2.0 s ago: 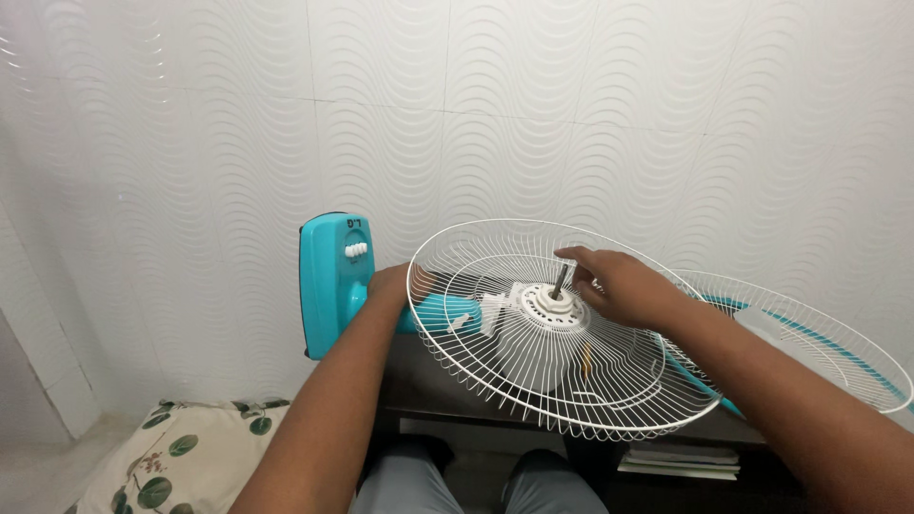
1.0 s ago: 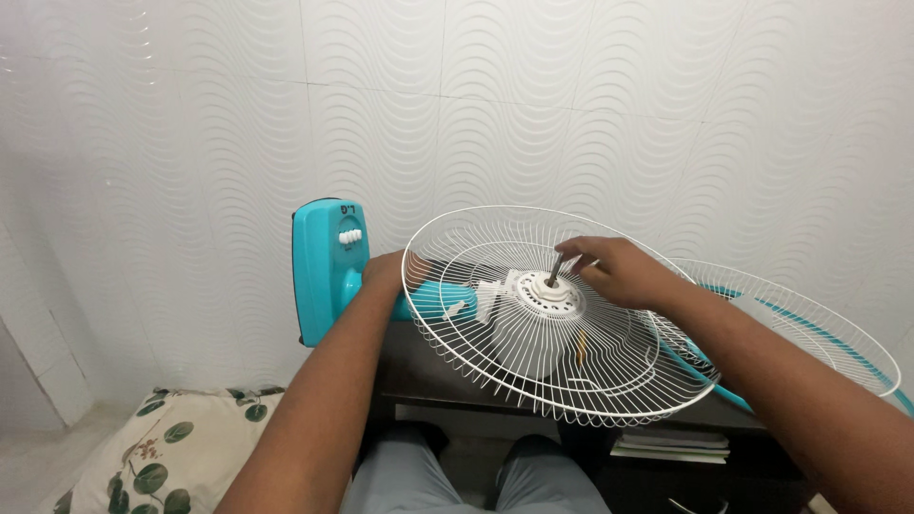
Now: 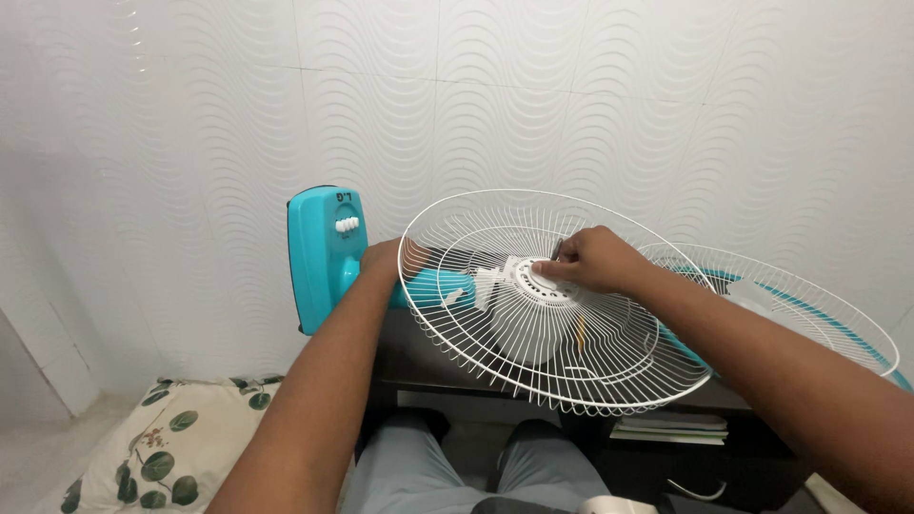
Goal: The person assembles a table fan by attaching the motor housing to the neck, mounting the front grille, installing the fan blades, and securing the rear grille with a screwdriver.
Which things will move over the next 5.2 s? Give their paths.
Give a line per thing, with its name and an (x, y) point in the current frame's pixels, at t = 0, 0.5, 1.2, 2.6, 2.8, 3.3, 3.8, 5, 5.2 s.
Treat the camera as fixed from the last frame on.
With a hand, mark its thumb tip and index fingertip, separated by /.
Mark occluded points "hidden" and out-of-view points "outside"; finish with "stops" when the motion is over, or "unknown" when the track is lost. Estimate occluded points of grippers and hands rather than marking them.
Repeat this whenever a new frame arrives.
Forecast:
right hand: (537, 274)/(560, 275) (550, 289)/(554, 269) (565, 290)/(570, 275) (535, 272)/(560, 263) (535, 266)/(561, 258) (564, 287)/(547, 251) (565, 293)/(580, 278) (568, 295)/(542, 256) (565, 295)/(545, 259)

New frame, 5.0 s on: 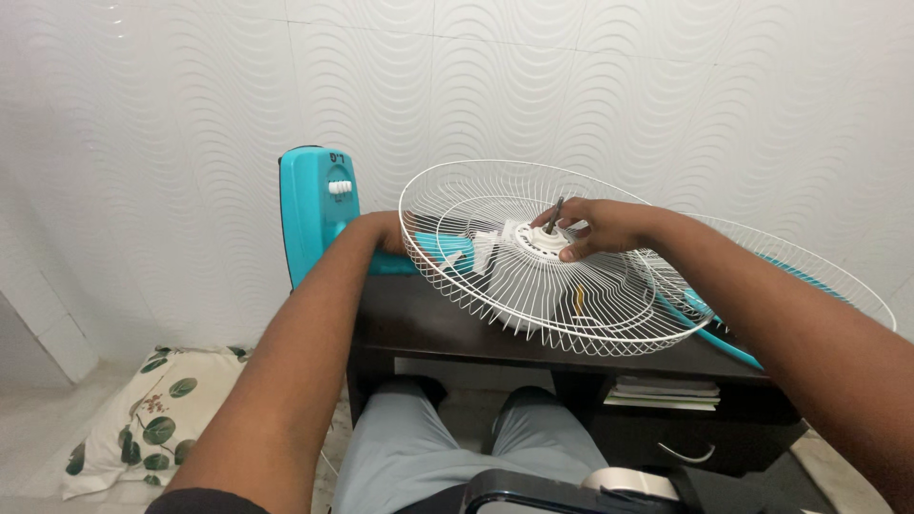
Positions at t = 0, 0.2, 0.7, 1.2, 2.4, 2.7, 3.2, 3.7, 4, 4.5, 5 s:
right hand: (561, 262)/(535, 223) (558, 262)/(538, 226) (563, 256)/(552, 240) (528, 244)/(564, 247) (554, 251)/(533, 223) (551, 257)/(534, 228) (542, 256)/(543, 230) (543, 253)/(553, 233) (528, 243)/(561, 233) (551, 253)/(539, 225) (549, 256)/(544, 229)

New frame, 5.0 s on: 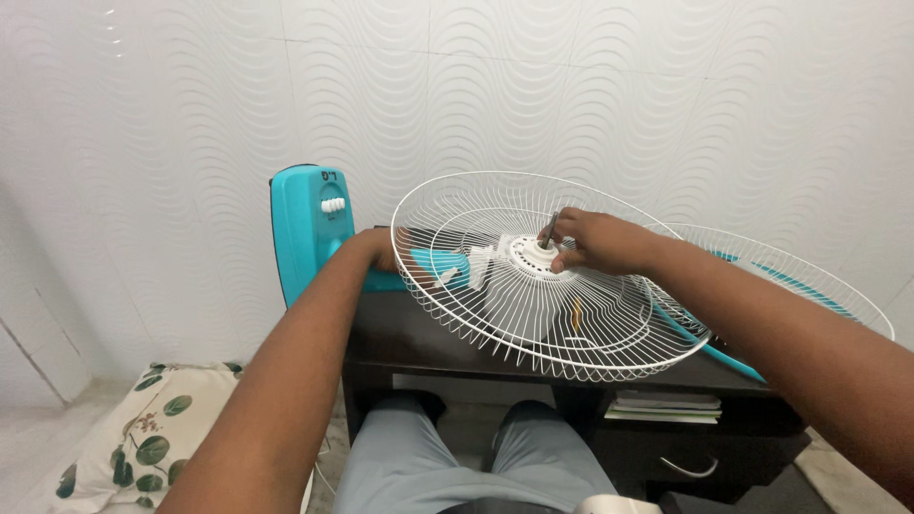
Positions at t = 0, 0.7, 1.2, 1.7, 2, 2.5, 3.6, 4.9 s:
left hand: (431, 286)/(427, 252) (433, 284)/(431, 249) (433, 281)/(426, 251) (432, 285)/(423, 258) (431, 288)/(425, 259) (434, 287)/(433, 257) (433, 290)/(410, 267) (437, 291)/(412, 266)
right hand: (549, 270)/(544, 243) (538, 263)/(553, 244) (530, 257)/(552, 249) (528, 258)/(549, 243) (538, 257)/(535, 237) (534, 256)/(532, 238) (531, 261)/(557, 253) (533, 265)/(541, 249)

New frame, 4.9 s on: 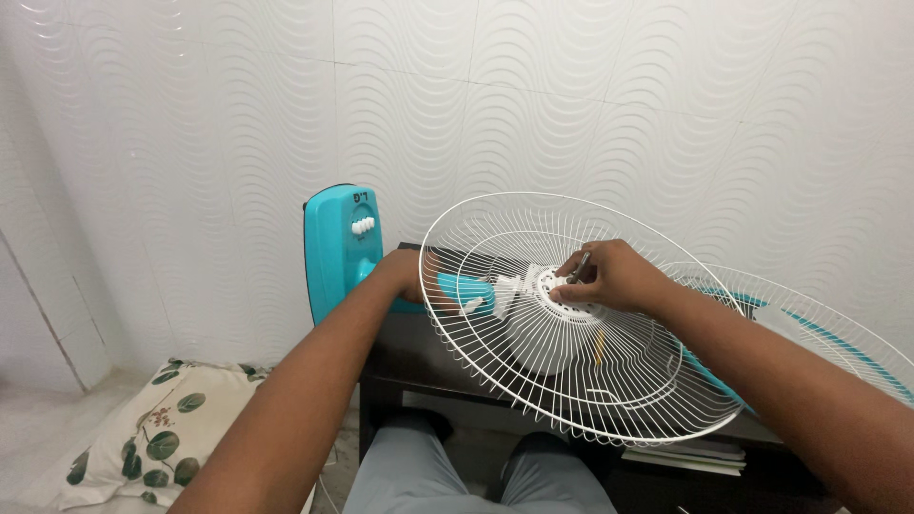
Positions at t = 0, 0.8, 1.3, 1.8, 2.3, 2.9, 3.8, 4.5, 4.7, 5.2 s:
teal table fan body: (441, 291) (381, 269) stops
left hand: (454, 314)/(431, 286) (407, 280)/(398, 252) (548, 301)/(539, 274) (542, 286)/(540, 273) (550, 288)/(548, 270) (540, 288)/(552, 273) (541, 283)/(550, 270) (541, 281)/(538, 278) stops
right hand: (555, 299)/(564, 282) (559, 308)/(565, 262) (556, 304)/(576, 269) (557, 298)/(583, 286) (589, 283)/(588, 291) (587, 297)/(581, 297) (586, 275)/(573, 272) (583, 266)/(578, 279) stops

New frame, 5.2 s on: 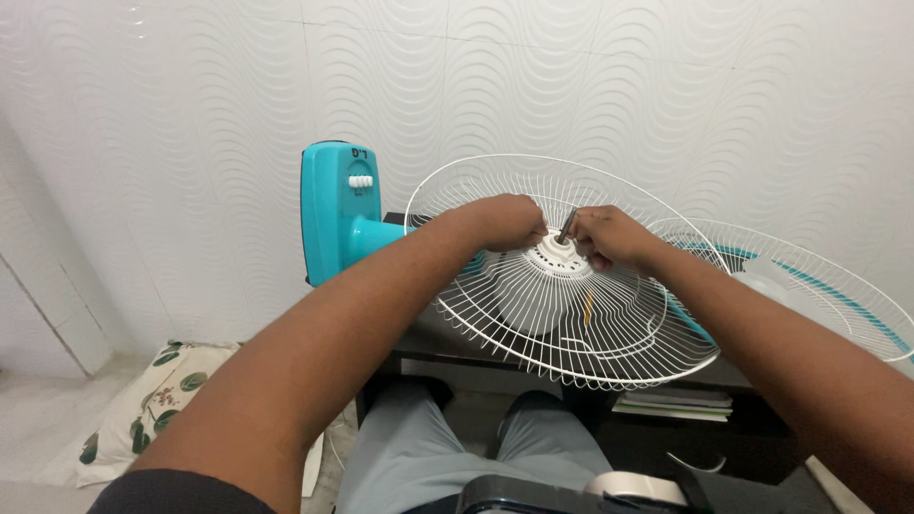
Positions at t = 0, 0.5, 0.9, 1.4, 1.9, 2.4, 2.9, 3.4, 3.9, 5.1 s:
white wire rear grille: (558, 274) (558, 274) (558, 274) (558, 274) (550, 271) stops
translucent plastic fan blade: (764, 281) (764, 281) (764, 281) (764, 281) (764, 281) (764, 281) (764, 281) (775, 290) (767, 284) (579, 192)
left hand: (533, 243)/(529, 241) (528, 240)/(527, 241) (530, 236)/(531, 236) (469, 224)/(473, 176) (418, 205)/(424, 208) (391, 191)/(412, 204) (386, 191)/(394, 197) (496, 205)/(476, 161) (535, 273)/(535, 213) (522, 304)/(509, 243)
right hand: (579, 224)/(574, 240) (580, 229)/(569, 239) (577, 237)/(563, 238) (539, 266)/(552, 240) (559, 263)/(560, 223) (825, 325)/(805, 316) (797, 340)/(785, 334) (754, 331)/(802, 290) (766, 305)/(797, 269) (623, 254)/(615, 214)

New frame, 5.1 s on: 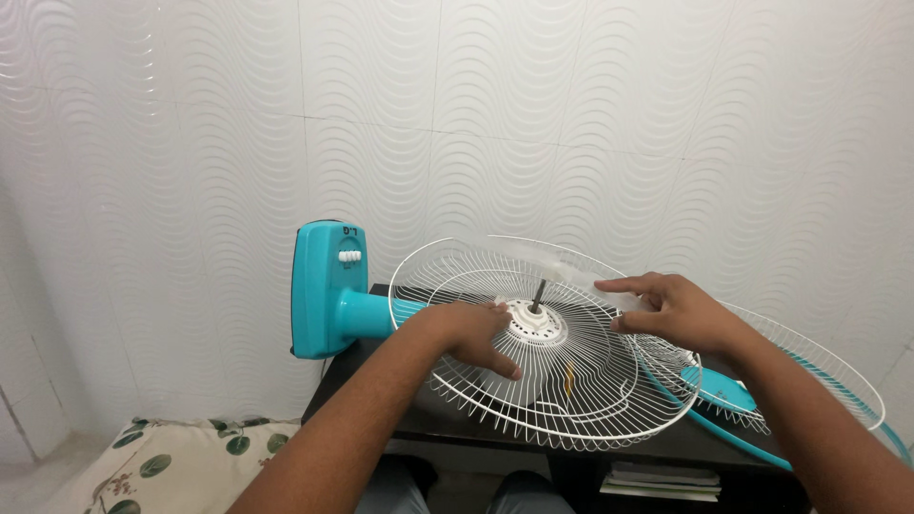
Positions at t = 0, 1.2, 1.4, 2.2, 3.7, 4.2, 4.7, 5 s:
translucent plastic fan blade: (567, 274) (552, 279) (553, 276) (550, 287) (559, 295) (550, 293) (557, 298) (558, 297)
left hand: (516, 379)/(502, 316) (536, 281)/(562, 246) (532, 281)/(554, 252) (528, 300)/(551, 269) (552, 294)/(551, 275) (540, 295)/(553, 275) (540, 283)/(551, 273) (548, 279)/(550, 275)
right hand: (610, 331)/(601, 291) (612, 350)/(588, 297) (608, 351)/(590, 299) (616, 344)/(581, 289) (593, 333)/(591, 309) (605, 305)/(606, 282) (597, 333)/(597, 299) (623, 325)/(609, 300)

